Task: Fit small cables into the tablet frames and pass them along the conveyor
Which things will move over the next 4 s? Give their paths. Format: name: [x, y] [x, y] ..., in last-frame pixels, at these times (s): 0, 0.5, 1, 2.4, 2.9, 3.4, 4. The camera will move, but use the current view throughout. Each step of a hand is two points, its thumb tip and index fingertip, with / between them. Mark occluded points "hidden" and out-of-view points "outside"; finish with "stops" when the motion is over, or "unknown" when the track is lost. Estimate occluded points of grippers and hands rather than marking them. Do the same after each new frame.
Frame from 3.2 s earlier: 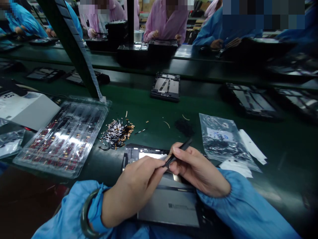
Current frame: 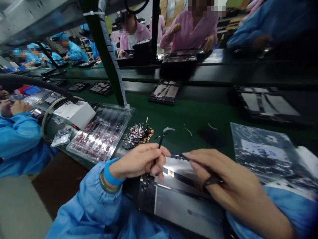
black tweezers: [213, 181] [196, 178] [240, 183] [265, 157] [196, 179] [194, 180] [210, 192]
small black flex cable: [162, 139] [179, 158] [172, 152] [209, 158] hidden hidden hidden
left hand: [163, 150]/[166, 156] [181, 162]/[184, 174] [178, 156]/[181, 160] [109, 145]/[109, 145] unknown
right hand: [196, 165]/[184, 156] [187, 163]/[179, 158] [206, 160]/[201, 163] [213, 153]/[209, 160] [201, 169]/[191, 162] [201, 170]/[192, 165] [221, 178]/[201, 169]

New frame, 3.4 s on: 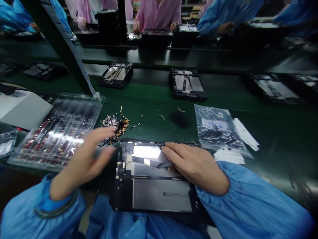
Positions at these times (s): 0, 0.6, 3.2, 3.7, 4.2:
black tweezers: [166, 165] [180, 173] hidden hidden hidden
black tablet frame with silver plates: [161, 178] [161, 178] [121, 132] [118, 132] [164, 181]
left hand: [123, 152]/[128, 140] [148, 155]/[162, 150] [146, 155]/[141, 162] [140, 146]/[138, 159] [156, 146]/[154, 145]
right hand: [172, 154]/[165, 151] [188, 159]/[173, 153] unknown

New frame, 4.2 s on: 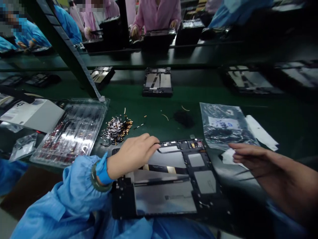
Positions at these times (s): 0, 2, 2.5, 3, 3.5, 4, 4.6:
black tweezers: hidden hidden outside [305, 165] [280, 157] [277, 155] [264, 153]
black tablet frame with silver plates: [166, 181] [174, 167] [174, 167] [174, 167] hidden hidden hidden
black tablet frame with silver plates: [158, 81] [158, 81] [143, 73] [185, 127] [178, 167] [175, 169] [175, 169]
left hand: [158, 146]/[156, 145] [144, 101]/[138, 95] [133, 74]/[129, 77] [140, 91]/[142, 97] [156, 132]/[149, 123] [157, 136]/[150, 131] [188, 162]/[184, 145]

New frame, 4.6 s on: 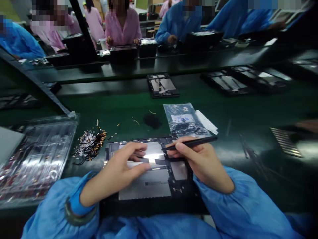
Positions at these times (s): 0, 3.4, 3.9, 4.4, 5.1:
black tweezers: [194, 143] [168, 132] [169, 133] [165, 138] [124, 140]
small black flex cable: hidden hidden [39, 154] [36, 150] [113, 140]
left hand: [148, 164]/[146, 148] [25, 147]/[24, 152] [24, 145]/[26, 151] [25, 139]/[28, 137] [115, 146]/[116, 147]
right hand: [175, 144]/[173, 144] [150, 136]/[154, 136] [156, 133]/[155, 138] [150, 138]/[149, 137] [111, 147]/[112, 144]

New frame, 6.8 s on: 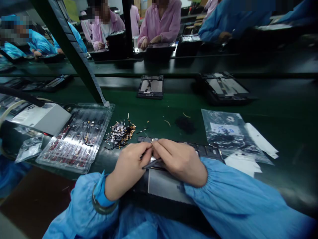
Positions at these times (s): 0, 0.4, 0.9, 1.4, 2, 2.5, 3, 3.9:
black tweezers: [155, 163] [168, 158] [256, 130] [182, 162] [185, 163] [198, 169] [199, 169] [264, 189]
black tablet frame with silver plates: [171, 176] [171, 176] [171, 176] [171, 176] [171, 176] [171, 176] [171, 176] [175, 145]
small black flex cable: [150, 140] [150, 140] [209, 124] [192, 135] [179, 144] [186, 146] [186, 146] hidden
right hand: [158, 146]/[154, 145] [160, 146]/[158, 146] [212, 125]/[210, 128] [190, 151]/[180, 145] [195, 150]/[184, 146] [211, 157]/[195, 150] [210, 157]/[195, 151] [234, 175]/[220, 173]

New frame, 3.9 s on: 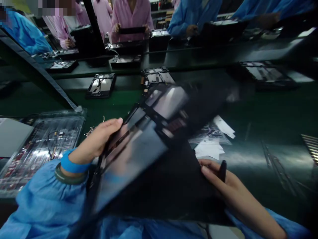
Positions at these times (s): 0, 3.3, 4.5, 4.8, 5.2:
black tweezers: [222, 173] hidden [239, 149] [230, 143] [226, 142]
black tablet frame with silver plates: [139, 149] [146, 172] hidden hidden hidden
black tablet frame with silver plates: [263, 73] [169, 77] [157, 182] [155, 180] [155, 180]
left hand: [125, 121]/[125, 135] [106, 135]/[106, 128] [122, 137]/[122, 131] [126, 136]/[126, 134] [127, 136]/[127, 136]
right hand: [199, 164]/[191, 164] [180, 75]/[180, 80] [216, 144]/[217, 140] [211, 139]/[211, 137] [208, 139]/[207, 137]

